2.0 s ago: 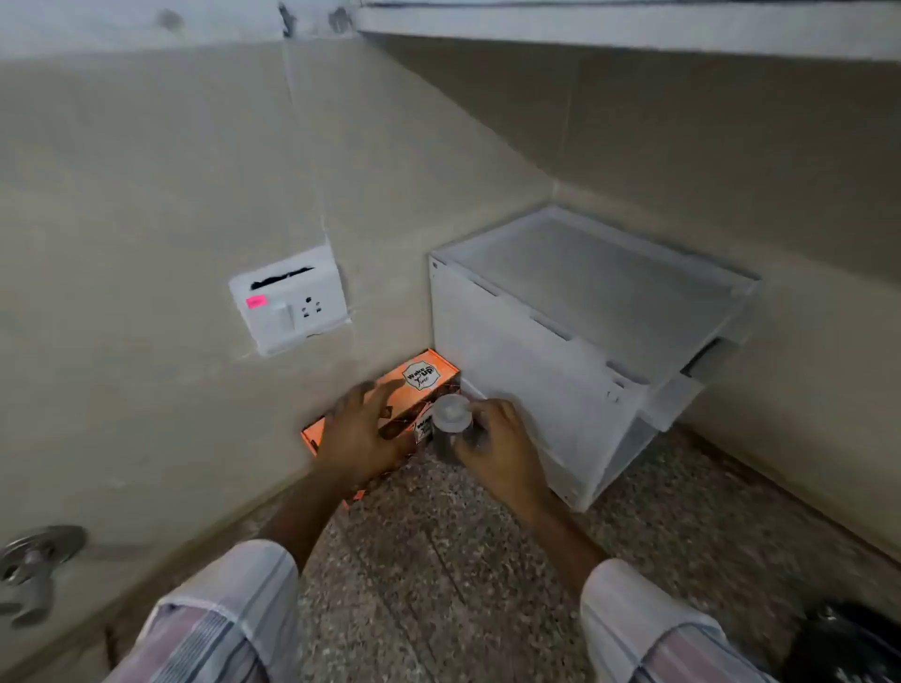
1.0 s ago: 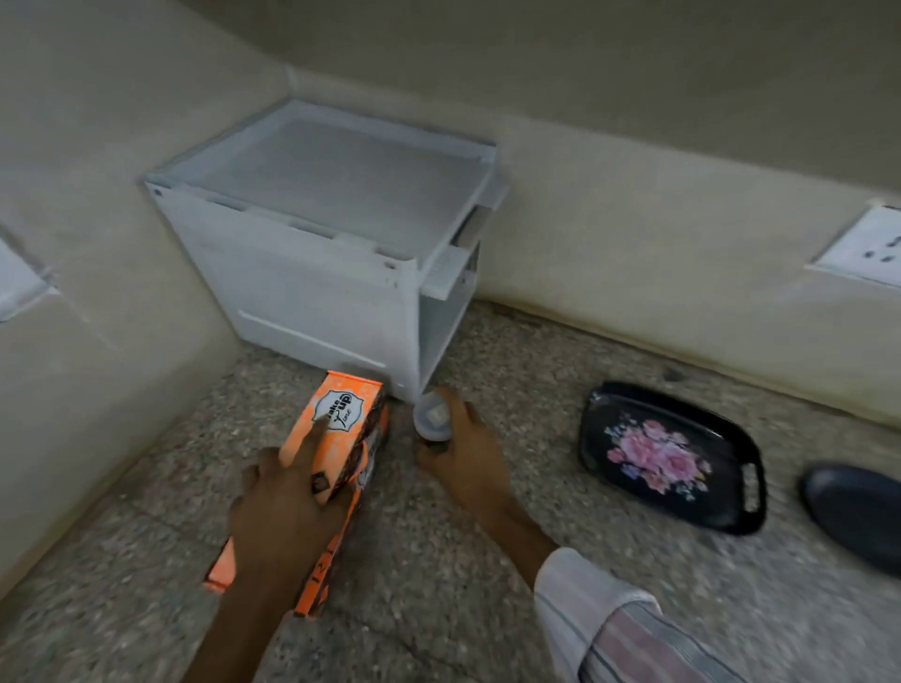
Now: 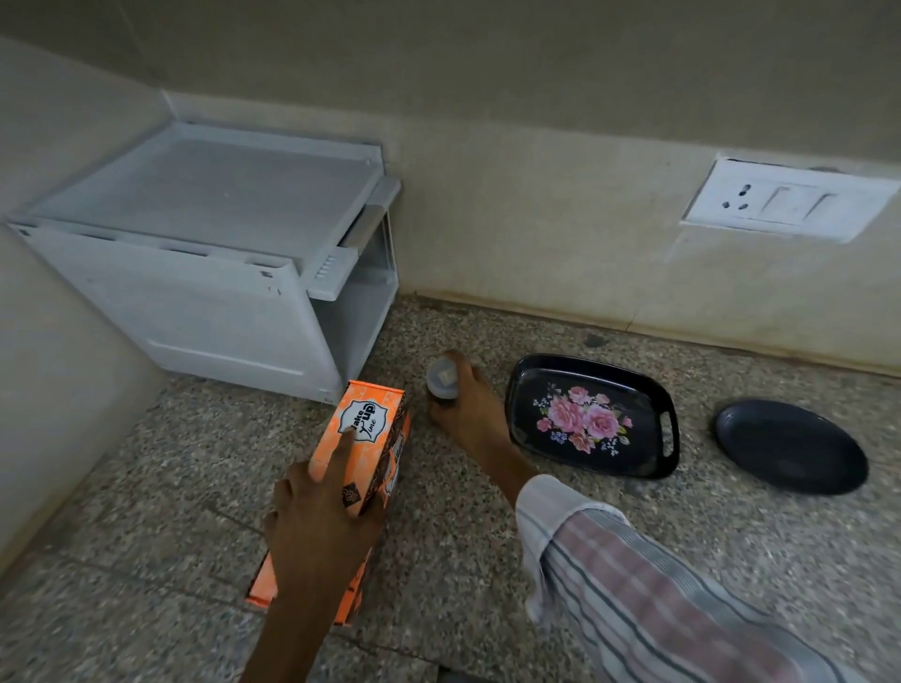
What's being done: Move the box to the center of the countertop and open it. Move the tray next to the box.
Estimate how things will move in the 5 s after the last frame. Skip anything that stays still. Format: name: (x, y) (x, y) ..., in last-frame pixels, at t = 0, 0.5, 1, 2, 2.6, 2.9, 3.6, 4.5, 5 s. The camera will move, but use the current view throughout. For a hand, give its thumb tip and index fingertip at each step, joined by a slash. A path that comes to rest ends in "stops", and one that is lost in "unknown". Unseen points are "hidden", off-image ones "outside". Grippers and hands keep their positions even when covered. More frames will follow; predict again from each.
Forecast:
orange tea set box: (338, 496) (349, 503) (375, 523) (379, 526) (386, 531) (382, 528) (378, 530) (383, 532) (389, 525)
white teapot with orange trim: hidden hidden hidden hidden (423, 555) (423, 555) (422, 542) (431, 544) (448, 564)
left hand: (385, 497)/(344, 434) (361, 467)/(310, 435) (383, 504)/(391, 469) (420, 495)/(392, 453) (393, 496)/(369, 456) (386, 497)/(375, 461) (390, 544)/(394, 502) (395, 533)/(402, 489) (460, 481)/(463, 453)
right hand: (427, 401)/(448, 354) (388, 456)/(416, 419) (398, 504)/(406, 474) (458, 525)/(451, 515) (487, 517)/(483, 524) (478, 527)/(481, 507) (419, 561)/(449, 548) (418, 550)/(466, 502) (462, 536)/(466, 510)

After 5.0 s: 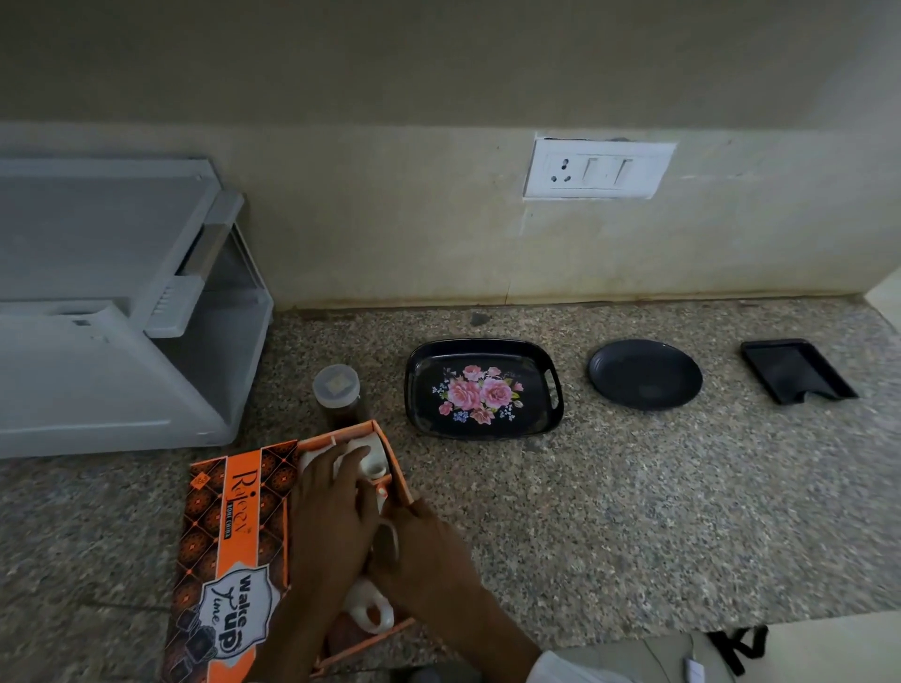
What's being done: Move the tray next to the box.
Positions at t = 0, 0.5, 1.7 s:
black floral tray: (483, 389) (483, 389) (522, 437)
left hand: (364, 486)/(365, 458) (368, 494)/(369, 472) (465, 469)/(456, 453)
right hand: (372, 539)/(376, 513) (374, 538)/(381, 522) (608, 473)/(600, 455)

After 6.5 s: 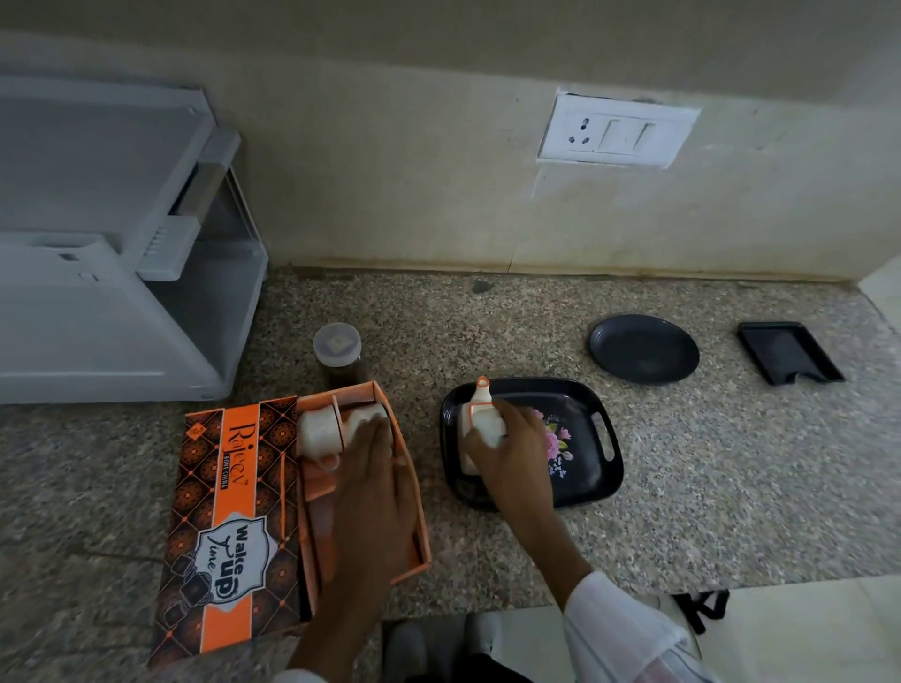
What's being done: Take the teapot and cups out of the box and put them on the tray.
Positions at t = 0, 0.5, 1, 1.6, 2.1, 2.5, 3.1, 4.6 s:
white teacup with orange rim: (366, 421) (366, 421) (366, 421) (366, 421) (366, 421) (366, 421) (356, 426) (566, 393)
left hand: (399, 462)/(386, 423) (447, 414)/(438, 404) (446, 419)/(439, 406) (448, 422)/(443, 403) (452, 421)/(448, 404) (450, 420)/(439, 401) (353, 457)/(335, 418) (458, 395)/(462, 386)
right hand: (470, 437)/(485, 412) (464, 409)/(475, 403) (464, 409)/(475, 403) (467, 412)/(479, 396) (469, 411)/(484, 391) (465, 412)/(478, 390) (358, 444)/(363, 408) (549, 416)/(567, 376)

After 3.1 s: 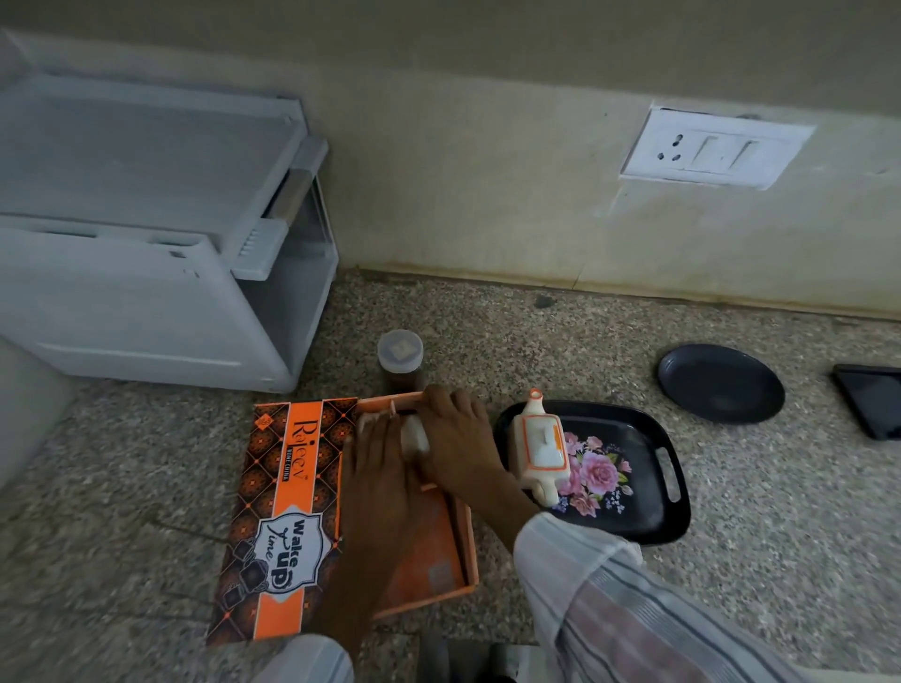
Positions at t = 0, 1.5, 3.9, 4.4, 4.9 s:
white teacup with orange rim: (414, 435) (632, 425) hidden (643, 428) (643, 428)
white teacup with orange rim: (370, 425) (370, 425) (618, 440) (653, 483) (653, 483)
left hand: (408, 466)/(393, 424) (518, 415)/(522, 406) (527, 411)/(516, 404) (519, 421)/(512, 405) (530, 417)/(515, 401)
right hand: (414, 454)/(420, 417) (613, 447)/(635, 406) (609, 473)/(623, 410) (648, 514)/(665, 456) (650, 512)/(683, 442)

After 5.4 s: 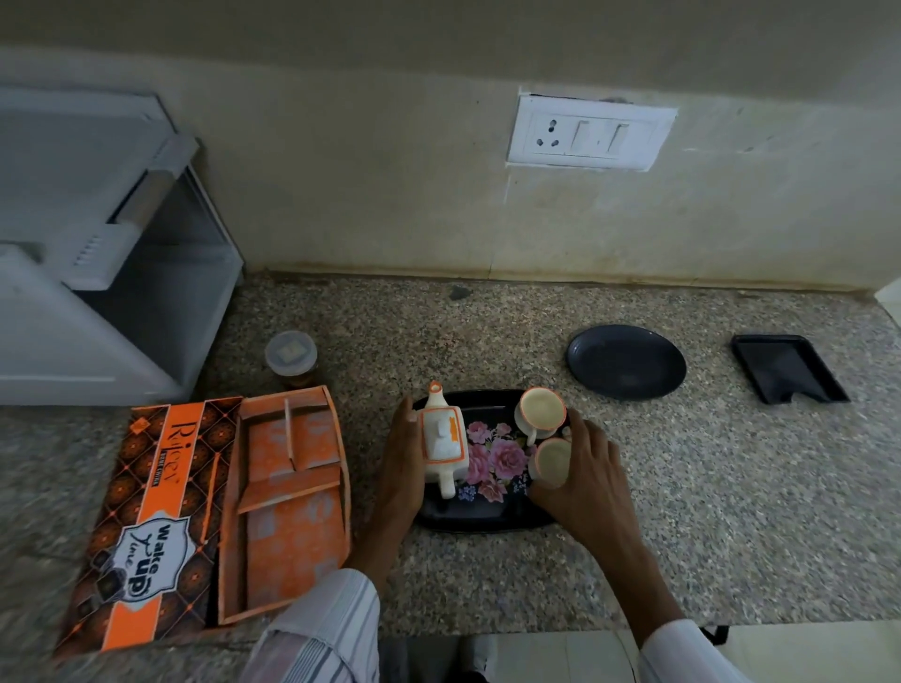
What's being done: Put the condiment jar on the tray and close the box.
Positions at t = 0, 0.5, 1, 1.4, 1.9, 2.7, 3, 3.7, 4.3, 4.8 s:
orange tea set box: (218, 514) (218, 514) (218, 514) (218, 514) (218, 514) (218, 514) (218, 514) (224, 510) (172, 508) (70, 523)
clear lidded condiment jar: (293, 360) (293, 360) (290, 357) (332, 331) (506, 383) (495, 403) stops
left hand: (413, 407)/(412, 395) (317, 427)/(295, 397) (312, 438)/(297, 408) (321, 420)/(307, 388) (417, 405)/(416, 393) (420, 401)/(415, 388) (421, 403)/(414, 390) (111, 493)/(108, 482) (111, 503)/(98, 489) outside/(7, 518)
right hand: (527, 485)/(571, 412) (347, 401)/(360, 343) (278, 381)/(298, 327) (311, 346)/(346, 292) (484, 392)/(522, 348) (473, 415)/(508, 371) (474, 414)/(507, 368) (327, 494)/(337, 463) (195, 497)/(194, 495) (71, 502)/(97, 490)

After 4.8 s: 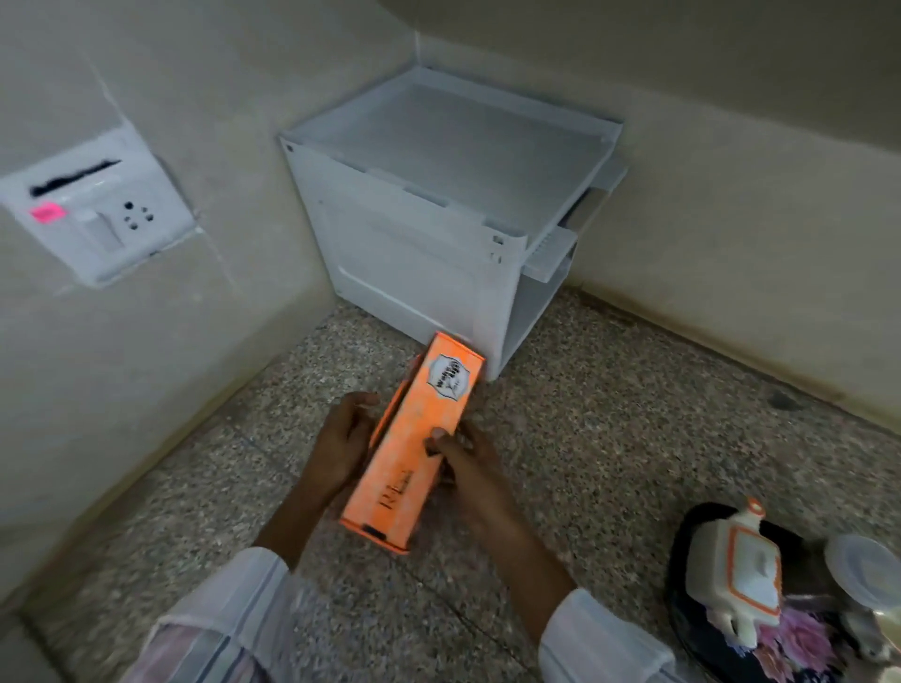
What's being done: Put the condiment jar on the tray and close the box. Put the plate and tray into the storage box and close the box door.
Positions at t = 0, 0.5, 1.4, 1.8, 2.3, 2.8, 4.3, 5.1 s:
orange tea set box: (412, 442) (296, 369) (296, 354) stops
black oval plate: outside outside outside outside outside outside outside (853, 408)
left hand: (370, 413)/(378, 412) (301, 389)/(285, 334) (428, 396)/(425, 376) (588, 427)/(573, 401) (763, 453)/(734, 416) outside outside (777, 309)/(760, 283)
right hand: (429, 430)/(434, 426) (294, 350)/(333, 349) (461, 406)/(473, 393) (603, 429)/(615, 407) (794, 462)/(800, 441) outside outside outside

